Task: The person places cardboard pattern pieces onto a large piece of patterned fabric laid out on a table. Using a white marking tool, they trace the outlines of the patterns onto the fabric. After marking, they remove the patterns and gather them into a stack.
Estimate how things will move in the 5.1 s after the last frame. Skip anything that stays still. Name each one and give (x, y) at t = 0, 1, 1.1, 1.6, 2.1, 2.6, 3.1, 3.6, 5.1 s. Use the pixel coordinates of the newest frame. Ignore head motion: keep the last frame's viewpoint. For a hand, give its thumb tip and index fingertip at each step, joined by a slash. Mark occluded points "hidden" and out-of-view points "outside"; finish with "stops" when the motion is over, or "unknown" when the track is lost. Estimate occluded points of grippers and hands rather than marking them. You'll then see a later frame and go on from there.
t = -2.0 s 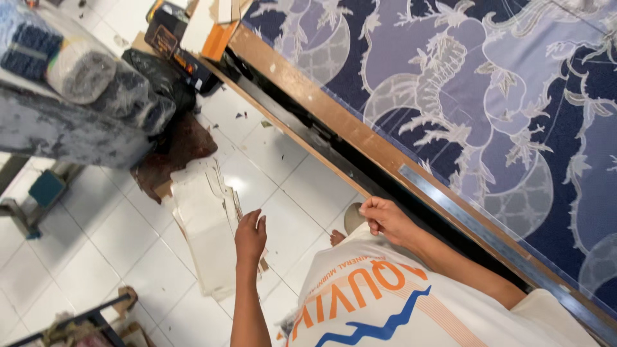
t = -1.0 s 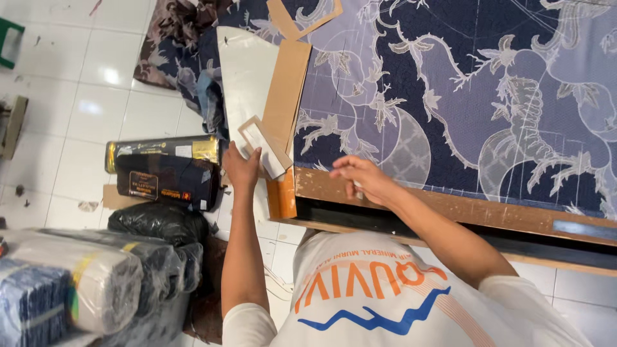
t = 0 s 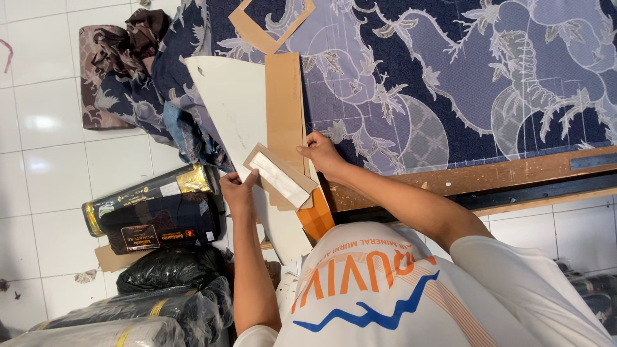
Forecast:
stack of white, brown and orange pattern pieces: (265, 145) (292, 125) (278, 127) (229, 130) (199, 113) (214, 105) (322, 106) (417, 127) (520, 137)
brown cardboard pocket-shaped frame template: (272, 19) (272, 19) (272, 19) (272, 19) (271, 12) (281, 77) hidden hidden hidden
left hand: (255, 172)/(239, 174) (272, 172)/(264, 154) (271, 173)/(263, 159) (241, 179)/(233, 162) (220, 167)/(212, 149) (234, 162)/(229, 141) (301, 146)/(299, 125) (396, 140)/(389, 129) (486, 145)/(474, 126)
right hand: (298, 148)/(305, 149) (318, 150)/(329, 120) (313, 149)/(319, 116) (294, 86)/(290, 73) (291, 32)/(287, 23) (290, 96)/(281, 87) (358, 139)/(341, 126) (464, 141)/(443, 137) (536, 170)/(525, 144)

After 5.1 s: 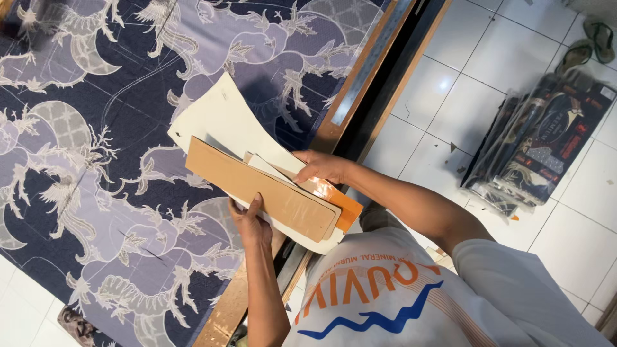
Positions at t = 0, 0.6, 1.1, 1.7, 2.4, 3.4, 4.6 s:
stack of white, brown and orange pattern pieces: (258, 178) (329, 102) outside outside outside outside outside
left hand: (257, 197)/(242, 189) (323, 119)/(315, 108) outside outside outside outside outside
right hand: (296, 181)/(278, 166) (361, 84)/(345, 87) outside outside outside outside outside

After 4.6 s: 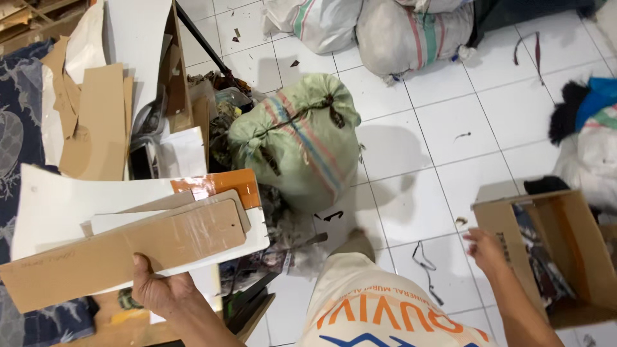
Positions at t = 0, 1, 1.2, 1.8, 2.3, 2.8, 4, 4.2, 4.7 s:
stack of white, brown and orange pattern pieces: (130, 236) (213, 47) (223, 47) (164, 29) (141, 6) outside outside outside outside
pile of curved brown and large white pattern pieces: (82, 111) (82, 111) (82, 111) (82, 111) (82, 111) (82, 111) (126, 110) (128, 96) (112, 79)
left hand: (136, 256)/(133, 239) (238, 43)/(221, 50) (247, 40)/(232, 52) (181, 11)/(169, 31) outside/(145, 4) outside outside outside outside
right hand: (467, 224)/(464, 223) (444, 26)/(445, 33) outside outside outside outside (101, 59)/(105, 61) (106, 41)/(109, 45) (105, 9)/(109, 13)

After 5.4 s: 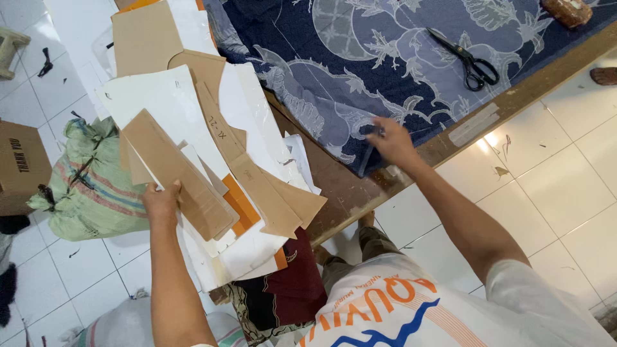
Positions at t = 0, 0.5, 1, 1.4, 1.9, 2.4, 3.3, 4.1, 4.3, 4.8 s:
wooden stick: hidden (297, 119) (291, 116) (340, 144) (401, 46) (360, 64) outside outside outside outside
large blue dragon-patterned fabric: (395, 67) (393, 66) (408, 50) (408, 50) (427, 26) (418, 41) (376, 18) stops
left hand: (179, 183)/(169, 180) (192, 183)/(169, 181) (266, 158)/(252, 146) (333, 137)/(330, 124) (375, 123)/(391, 87) (325, 167)/(321, 171) (354, 109)/(334, 100) (351, 110)/(334, 103) (352, 112)/(335, 105) (354, 117)/(336, 110)
right hand: (366, 137)/(372, 121) (390, 92)/(390, 88) (328, 157)/(327, 145) (394, 188)/(395, 185) (430, 108)/(428, 99) (397, 114)/(393, 105) (301, 41)/(297, 24) outside outside outside

